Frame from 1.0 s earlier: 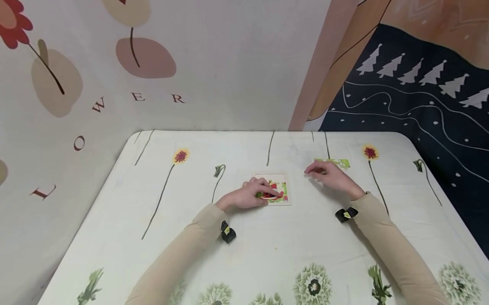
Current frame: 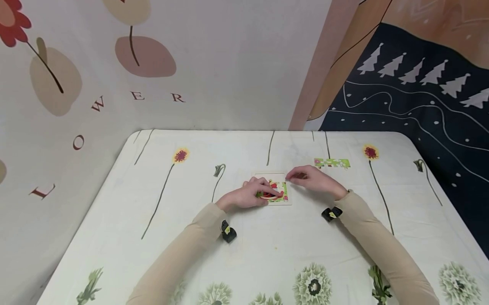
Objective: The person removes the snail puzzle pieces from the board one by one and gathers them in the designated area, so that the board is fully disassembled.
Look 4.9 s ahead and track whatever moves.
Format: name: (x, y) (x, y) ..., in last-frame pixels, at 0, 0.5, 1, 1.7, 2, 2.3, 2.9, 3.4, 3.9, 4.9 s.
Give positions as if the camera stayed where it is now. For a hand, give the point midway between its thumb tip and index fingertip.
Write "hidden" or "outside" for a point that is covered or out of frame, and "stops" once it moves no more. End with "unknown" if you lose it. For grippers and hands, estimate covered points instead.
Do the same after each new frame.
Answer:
white and green puzzle piece with red tab: (281, 186) (282, 187) (281, 186) (282, 186) (281, 187) (284, 185) (293, 184) (304, 184) (317, 184) (344, 181)
right hand: (283, 180) (281, 183) (280, 183) (279, 183) (279, 182) (282, 181) (292, 178) (302, 179) (315, 179) (341, 176)

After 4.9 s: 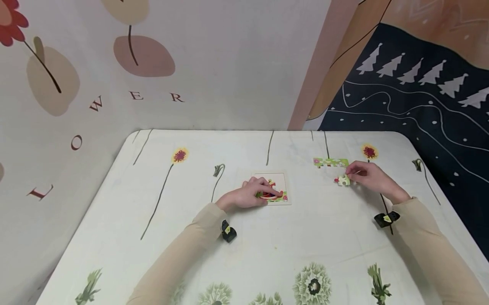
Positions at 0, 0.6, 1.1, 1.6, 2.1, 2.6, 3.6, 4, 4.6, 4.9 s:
left hand: (267, 200) (267, 200) (267, 200) (267, 200) (267, 200) (264, 197) (257, 198) stops
right hand: (341, 176) (345, 169) (344, 168) (344, 168) (344, 169) (332, 170) (302, 174) (292, 176) (275, 177) (268, 179)

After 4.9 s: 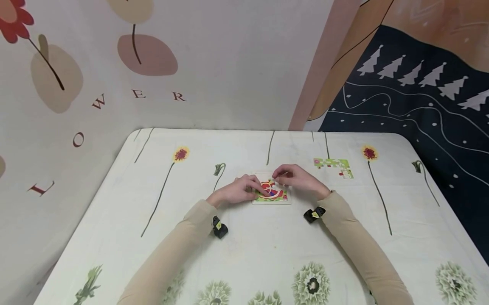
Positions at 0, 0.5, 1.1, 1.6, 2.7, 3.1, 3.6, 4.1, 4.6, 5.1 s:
red and yellow snail shell puzzle piece: (270, 186) (271, 186) (272, 185) (273, 183) (284, 181) (294, 181) (306, 179) (320, 179) (332, 177) (335, 174)
right hand: (269, 179) (266, 180) (265, 181) (266, 179) (281, 174) (290, 174) (302, 172) (315, 172) (327, 169) (330, 167)

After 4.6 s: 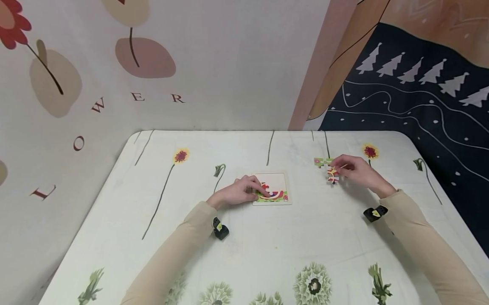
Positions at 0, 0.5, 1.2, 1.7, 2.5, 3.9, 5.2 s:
right hand: (327, 168) (331, 167) (329, 166) (330, 165) (309, 168) (269, 179) (259, 184)

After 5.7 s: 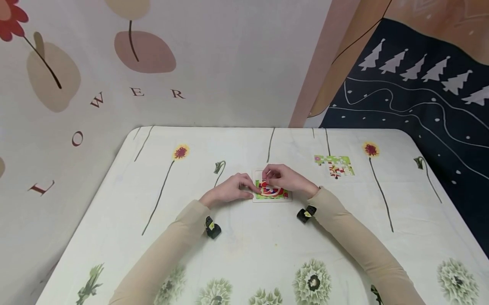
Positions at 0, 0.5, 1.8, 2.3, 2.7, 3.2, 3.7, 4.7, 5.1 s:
green and red snail head puzzle piece: (262, 184) (263, 183) (276, 182) (288, 180) (297, 179) (308, 174) (317, 170) (323, 170) (322, 170)
right hand: (259, 180) (259, 180) (272, 178) (285, 176) (295, 174) (306, 170) (314, 167) (319, 166) (319, 166)

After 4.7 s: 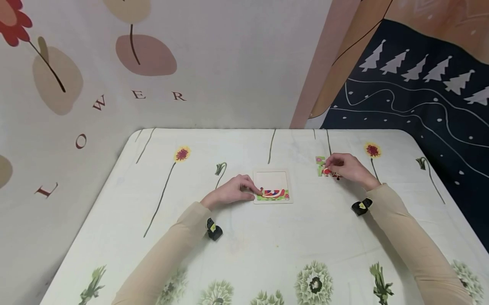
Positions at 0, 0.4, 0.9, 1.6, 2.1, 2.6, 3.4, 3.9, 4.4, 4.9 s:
green and red snail tail corner puzzle piece: (284, 195) (284, 195) (284, 195) (284, 195) (284, 195) (284, 195) (284, 195) (284, 194) (285, 193) (292, 189)
left hand: (250, 197) (251, 197) (251, 197) (259, 193) (265, 189) stops
right hand: (320, 167) (321, 167) (321, 166) (310, 172) (300, 177) (289, 181) (280, 187) (280, 188) (280, 187) (288, 181)

